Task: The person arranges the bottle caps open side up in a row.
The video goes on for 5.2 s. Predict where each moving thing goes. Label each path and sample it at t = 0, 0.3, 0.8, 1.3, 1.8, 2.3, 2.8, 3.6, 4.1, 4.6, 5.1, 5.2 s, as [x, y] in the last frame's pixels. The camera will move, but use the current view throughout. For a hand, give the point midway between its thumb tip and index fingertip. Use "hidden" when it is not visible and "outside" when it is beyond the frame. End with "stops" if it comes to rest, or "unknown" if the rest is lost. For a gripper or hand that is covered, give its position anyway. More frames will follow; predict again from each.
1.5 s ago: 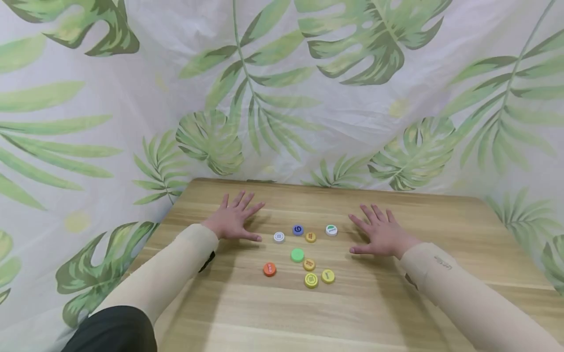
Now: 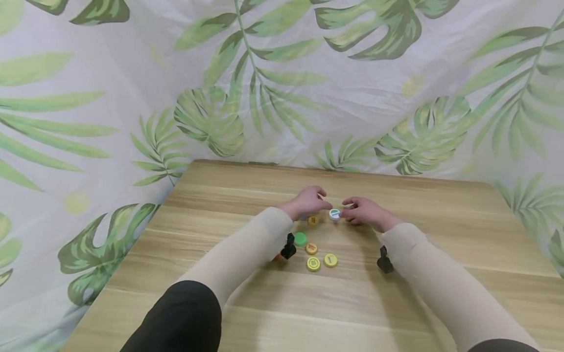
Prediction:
white bottle cap with green logo: [335, 213] [334, 216] [340, 212] [336, 211] [333, 201] [320, 186] [307, 182] [292, 197] stops
left hand: [319, 200] [326, 206] [324, 216] [321, 212] [317, 202] [305, 185] [292, 179] [279, 193] [277, 198] [277, 206] [286, 210] [287, 210]
right hand: [330, 208] [330, 211] [330, 215] [326, 213] [324, 202] [312, 189] [301, 181] [288, 198] [288, 201] [297, 207] [294, 216] [295, 217]

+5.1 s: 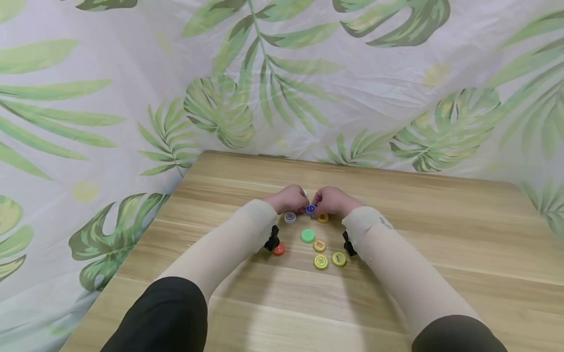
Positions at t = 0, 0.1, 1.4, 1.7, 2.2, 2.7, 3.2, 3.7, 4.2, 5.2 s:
blue bottle cap: [311, 209] [311, 209] [316, 190] [319, 196] [315, 197] [312, 196] hidden hidden hidden [312, 196]
white bottle cap with gray print: [290, 217] [290, 217] [290, 217] [290, 217] [290, 217] [290, 217] [290, 217] [290, 216] [292, 205] [311, 184]
left hand: [295, 206] [295, 206] [302, 187] [305, 192] [286, 184] [272, 196] [275, 206] [277, 211] [280, 201] [294, 176]
right hand: [303, 212] [303, 212] [309, 190] [312, 194] [309, 197] [307, 196] [292, 208] [284, 219] [286, 206] [305, 183]

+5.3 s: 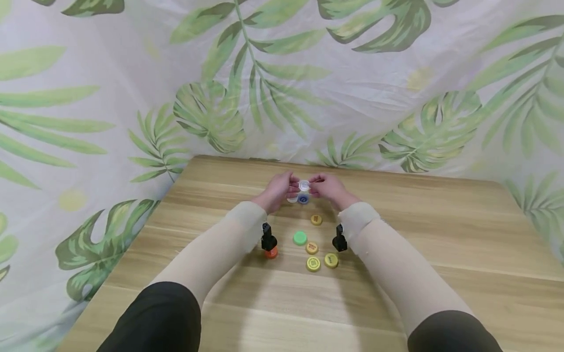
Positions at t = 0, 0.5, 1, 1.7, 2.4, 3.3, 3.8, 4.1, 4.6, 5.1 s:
white bottle cap with gray print: [304, 185] [315, 190] [318, 196] [316, 199] stops
amber bottle cap: [316, 220] [316, 220] [316, 220] [316, 220] [316, 220] [317, 218] [320, 207] [320, 199] [320, 192] [328, 195]
left hand: [286, 177] [299, 180] [305, 186] [292, 180] [297, 199] [304, 216] [307, 205] [307, 196] [306, 186] [313, 189]
right hand: [299, 185] [309, 188] [312, 194] [310, 197] [312, 204] [309, 221] [311, 209] [311, 200] [313, 188] [322, 192]

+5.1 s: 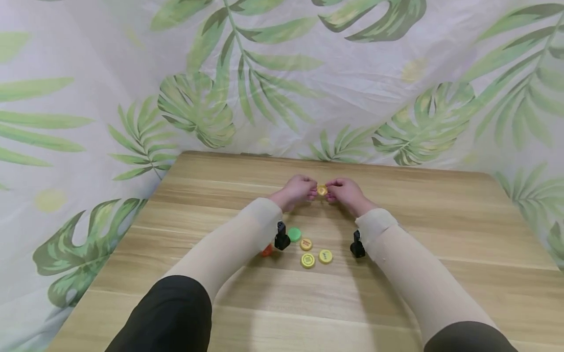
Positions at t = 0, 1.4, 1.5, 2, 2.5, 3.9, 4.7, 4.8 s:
green bottle cap: [294, 235] [294, 235] [294, 235] [294, 235] [293, 234] [299, 215] [306, 191] [308, 190]
left hand: [306, 185] [285, 184] [280, 186] [275, 201] [280, 212] [286, 219] [295, 192] [296, 189]
right hand: [316, 187] [314, 194] [313, 195] [308, 201] [284, 231] [290, 218] [298, 195] [299, 190]

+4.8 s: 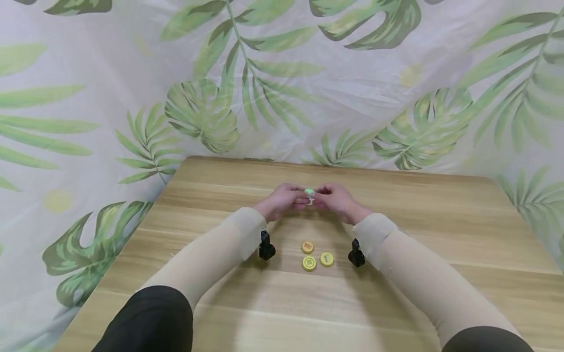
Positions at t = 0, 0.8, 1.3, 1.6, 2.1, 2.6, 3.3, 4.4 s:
green bottle cap: [309, 193] [323, 190] [334, 193] [338, 198] [335, 197] [331, 200] hidden [331, 200]
red-orange bottle cap: [266, 251] [266, 251] [266, 251] [266, 251] [266, 251] [266, 251] [266, 251] [269, 230]
left hand: [298, 192] [308, 187] [319, 190] [325, 194] [300, 181] [290, 187] [267, 199] [255, 213]
right hand: [301, 193] [318, 188] [327, 188] [328, 193] [328, 192] [324, 194] [313, 206] [267, 228]

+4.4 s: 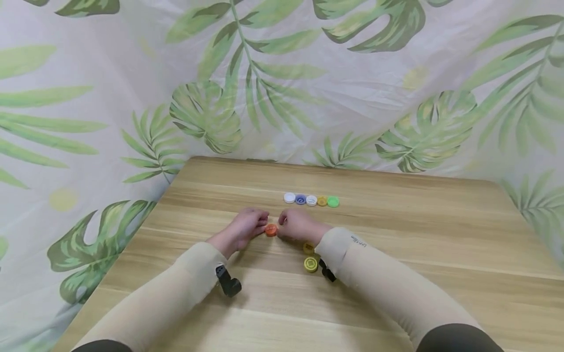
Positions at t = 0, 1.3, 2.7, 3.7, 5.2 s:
red-orange bottle cap: [271, 231] [277, 227] [304, 192] [328, 188] [354, 199]
left hand: [257, 214] [269, 220] [289, 189] [311, 181] [343, 190]
right hand: [269, 228] [269, 227] [299, 187] [321, 186] [344, 196]

